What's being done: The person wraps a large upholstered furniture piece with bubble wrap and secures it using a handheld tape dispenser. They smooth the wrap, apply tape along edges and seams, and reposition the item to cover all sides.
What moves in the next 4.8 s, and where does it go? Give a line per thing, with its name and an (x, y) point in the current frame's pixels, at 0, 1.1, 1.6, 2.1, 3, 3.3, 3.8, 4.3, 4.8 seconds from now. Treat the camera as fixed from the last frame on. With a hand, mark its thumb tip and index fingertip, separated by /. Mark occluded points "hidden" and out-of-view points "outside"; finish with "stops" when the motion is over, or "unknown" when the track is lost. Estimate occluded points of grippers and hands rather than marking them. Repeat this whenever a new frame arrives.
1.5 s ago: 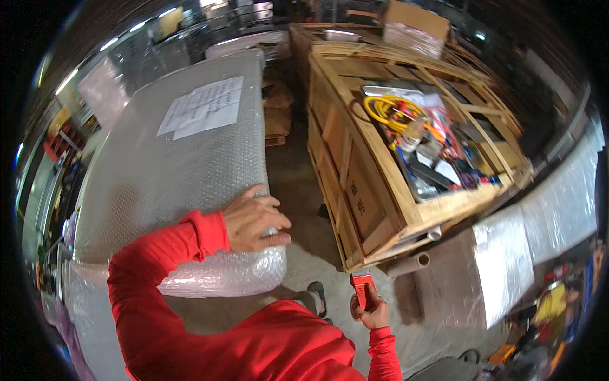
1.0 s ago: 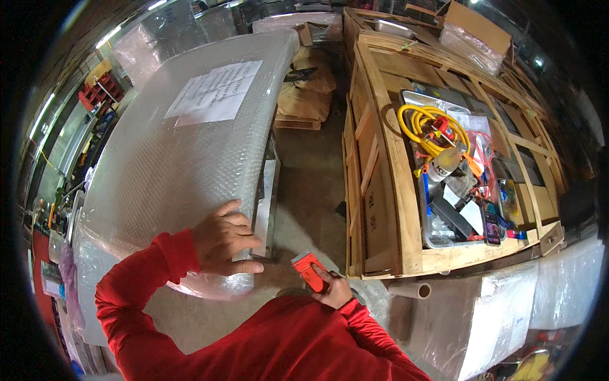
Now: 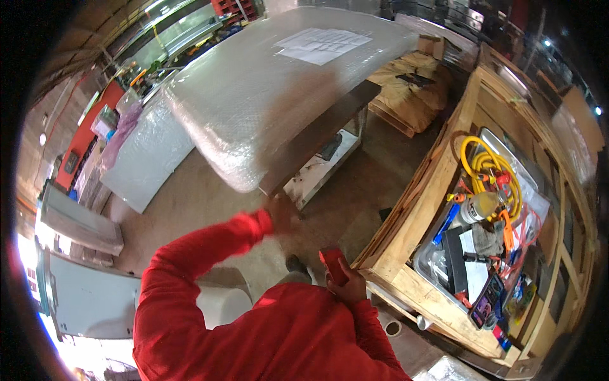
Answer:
red tape dispenser: (333, 265) (298, 189) (282, 200) (282, 191) (431, 246) (430, 243) hidden hidden hidden
left hand: (300, 224)/(300, 200) (264, 136)/(261, 139) (231, 121)/(226, 118) (258, 184)/(265, 172) (268, 207)/(264, 195) (258, 282)/(250, 270) (260, 304)/(256, 301) (245, 321)/(247, 322) (223, 287)/(226, 288)
right hand: (329, 280)/(341, 257) (295, 216)/(301, 185) (286, 218)/(284, 194) (282, 211)/(278, 195) (418, 259)/(438, 237) (413, 260)/(448, 241) (293, 234)/(304, 204) (238, 233)/(243, 217) (169, 230)/(168, 224)

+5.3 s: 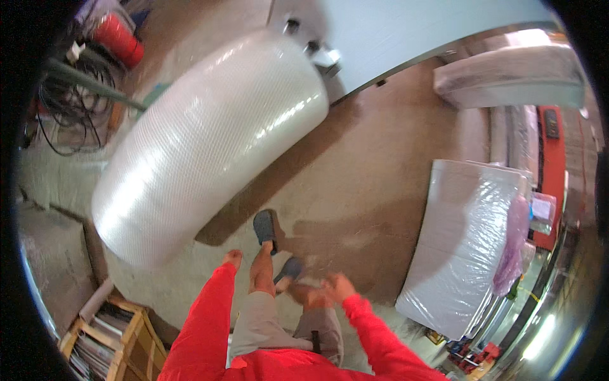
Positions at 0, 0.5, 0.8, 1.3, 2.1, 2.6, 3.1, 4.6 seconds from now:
bubble wrap sheet: hidden hidden hidden (233, 157) (257, 178) (269, 188) (268, 190) (265, 209)
left hand: (235, 250)/(235, 250) (226, 232)/(213, 229) (212, 220)/(200, 220) (197, 222)/(192, 217) (254, 256)/(250, 261) (269, 255)/(268, 262) (248, 267)/(248, 274) (356, 214)/(353, 210)
right hand: (320, 281)/(326, 273) (297, 170)/(300, 160) (289, 148)/(287, 137) (291, 125)/(288, 121) (342, 176)/(339, 174) (340, 189)/(339, 187) (340, 194)/(342, 189) (339, 241)/(338, 236)

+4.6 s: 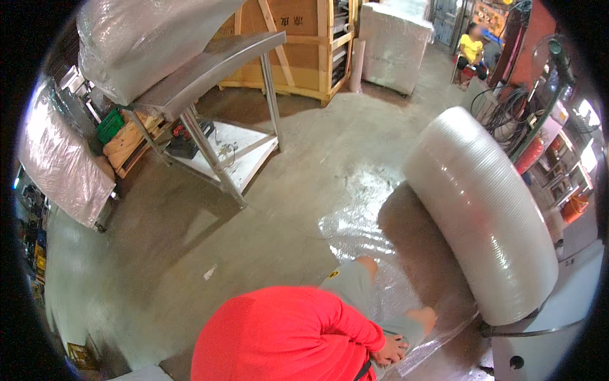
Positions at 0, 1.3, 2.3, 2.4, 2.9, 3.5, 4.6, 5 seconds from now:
bubble wrap sheet: (390, 248) (390, 248) (390, 248) (390, 248) (390, 248) (378, 248) (381, 287) (377, 297)
red utility knife: hidden (411, 373) (387, 265) (386, 264) (398, 275) (394, 220) (436, 299) (456, 350)
left hand: (386, 365)/(389, 363) (398, 364)/(403, 359) (381, 269)/(379, 270) (381, 267)/(380, 269) (386, 266)/(386, 270) (375, 216)/(375, 204) (359, 213)/(363, 202) (362, 214)/(364, 201)
right hand: (360, 341)/(363, 341) (403, 375)/(418, 369) (381, 283)/(397, 260) (381, 284)/(395, 261) (396, 278)/(400, 278) (393, 218)/(395, 220) (435, 302)/(435, 297) (456, 351)/(456, 349)

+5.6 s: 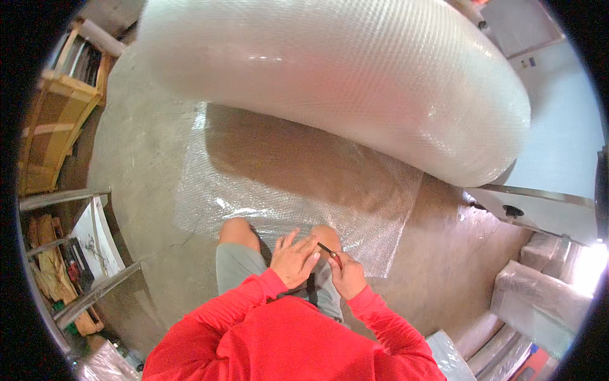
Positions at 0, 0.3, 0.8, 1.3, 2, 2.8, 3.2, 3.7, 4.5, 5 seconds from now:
bubble wrap sheet: (300, 186) (300, 186) (300, 186) (300, 186) (300, 186) (300, 186) (296, 201) (316, 163) (307, 195) (302, 107)
red utility knife: (331, 254) (350, 273) hidden hidden hidden hidden hidden hidden hidden hidden
left hand: (316, 256)/(316, 241) (327, 297)/(333, 295) (331, 371)/(333, 363) (311, 330)/(319, 324) (319, 334)/(332, 331) (205, 233)/(199, 222) (208, 222)/(203, 218) (87, 259)/(87, 252) (233, 229)/(265, 91) (171, 115)/(168, 110)
right hand: (332, 260)/(333, 254) (341, 277)/(345, 265) (332, 301)/(333, 296) (285, 271)/(287, 265) (303, 282)/(302, 276) (362, 305)/(368, 299) (364, 268)/(368, 259) (475, 311)/(474, 304) (481, 354)/(484, 347) (507, 253)/(513, 234)

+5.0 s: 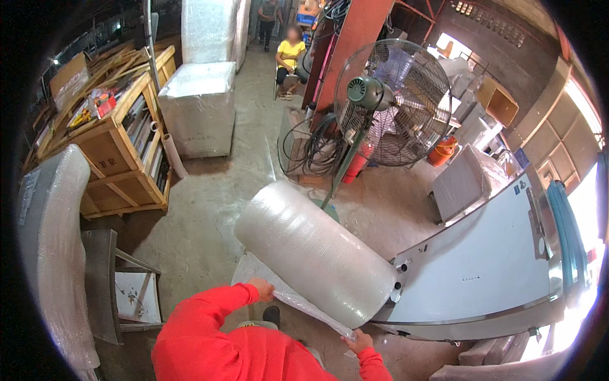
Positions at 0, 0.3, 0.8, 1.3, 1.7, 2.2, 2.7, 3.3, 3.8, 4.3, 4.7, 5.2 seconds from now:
bubble wrap sheet: (295, 300) (297, 307) (355, 272) (253, 285) (165, 329) (156, 285) (134, 181) (79, 134) (48, 136) (47, 137) hidden hidden
left hand: (271, 297)/(266, 293) (270, 308)/(265, 303) (293, 259)/(279, 244) (170, 343)/(161, 335) (118, 369)/(115, 362) (113, 351)/(113, 345) (113, 171)/(115, 162) unknown
right hand: (345, 336)/(353, 333) (366, 341)/(370, 338) (453, 296)/(459, 303) (456, 225)/(461, 223) (308, 193)/(294, 191) (309, 163)/(292, 152) (158, 123)/(152, 120) (97, 46)/(98, 45) unknown

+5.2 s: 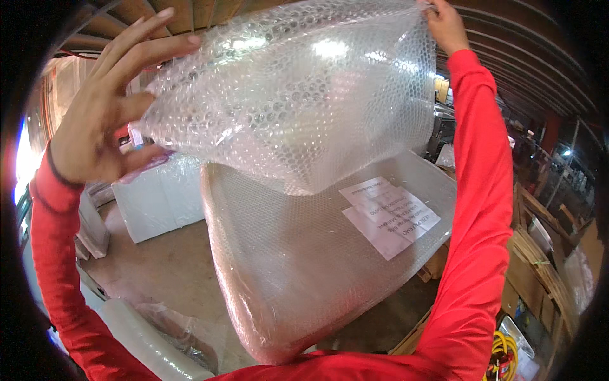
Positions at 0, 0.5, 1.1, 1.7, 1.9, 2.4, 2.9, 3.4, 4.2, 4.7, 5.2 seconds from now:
bubble wrap sheet: (304, 95) (281, 139) (301, 128) (298, 132) (298, 117) (284, 232) (295, 267) (298, 271) (296, 277) (291, 272) (280, 267)
left hand: (151, 137)/(172, 77) (149, 111)/(147, 93) (146, 41)/(132, 53) (161, 48)/(155, 50) (162, 37)/(161, 37) (201, 323)/(204, 313) (190, 235)/(201, 230) (211, 207)/(209, 218) (195, 246)/(184, 235) (181, 234)/(185, 235) (187, 238)/(187, 241)
right hand: (429, 7)/(424, 0) (391, 44)/(390, 38) (433, 38)/(433, 34) (409, 35)/(410, 30) (419, 32)/(422, 25) (438, 236)/(434, 231) (382, 307)/(379, 286) (308, 361)/(292, 351) (382, 225)/(391, 220) (312, 182)/(324, 186) (298, 170)/(304, 170)

